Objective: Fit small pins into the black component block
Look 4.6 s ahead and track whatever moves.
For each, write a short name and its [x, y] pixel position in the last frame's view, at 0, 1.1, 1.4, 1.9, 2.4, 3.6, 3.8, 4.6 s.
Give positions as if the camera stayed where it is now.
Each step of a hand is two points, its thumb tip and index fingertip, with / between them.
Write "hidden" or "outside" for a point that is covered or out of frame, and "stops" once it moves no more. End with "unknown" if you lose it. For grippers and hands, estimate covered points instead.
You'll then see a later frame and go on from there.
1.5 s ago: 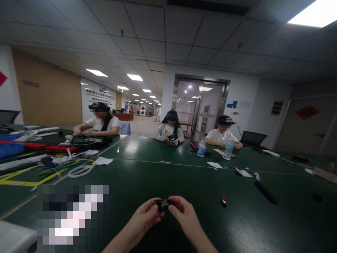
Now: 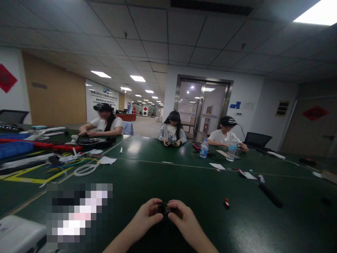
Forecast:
small dark contact piece: hidden [169, 207] [177, 199] [191, 189] [201, 187] [202, 187] [202, 188] [195, 192]
right hand: [170, 215]/[166, 207] [172, 211]/[169, 204] [178, 203]/[175, 195] [193, 191]/[191, 183] [204, 187]/[202, 183] [206, 188]/[203, 184] [205, 187]/[202, 184] [198, 189]/[196, 187]

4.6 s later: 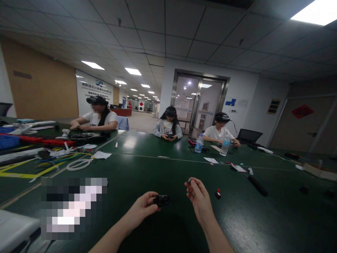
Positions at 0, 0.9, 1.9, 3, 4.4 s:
black component block: [161, 200] [161, 200] [163, 203] [160, 208] [159, 208]
small dark contact piece: [189, 183] [166, 198] hidden hidden hidden
left hand: [159, 206]/[160, 197] [159, 207]/[161, 197] [160, 204]/[161, 197] [155, 210]/[158, 203] [154, 209]/[157, 205]
right hand: [192, 181]/[190, 179] [167, 198]/[166, 195] [165, 210]/[162, 201] [165, 215]/[161, 204] [163, 212]/[161, 206]

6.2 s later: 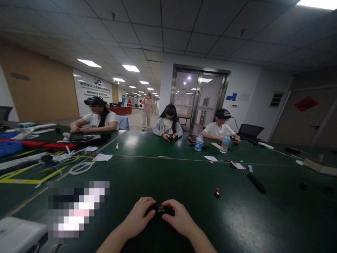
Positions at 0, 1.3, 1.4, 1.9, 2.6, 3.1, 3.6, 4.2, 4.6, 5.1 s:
right hand: [164, 218]/[162, 206] [173, 198]/[168, 198] [173, 199]/[168, 198] [172, 199]/[168, 199] [167, 203]/[165, 199] [168, 203]/[165, 201] [164, 216]/[160, 207] [164, 215]/[160, 209] [165, 214]/[161, 210] [168, 199]/[167, 195]

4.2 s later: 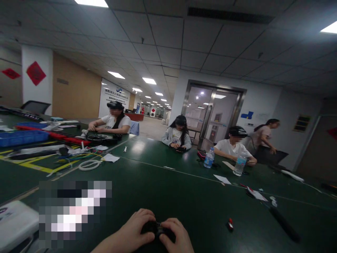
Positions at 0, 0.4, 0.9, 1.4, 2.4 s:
small dark contact piece: hidden hidden [171, 215] [187, 206] [193, 206]
right hand: [163, 237]/[159, 228] [164, 236]/[160, 229] [171, 217]/[169, 211] [189, 207]/[188, 202] [197, 206]/[194, 202]

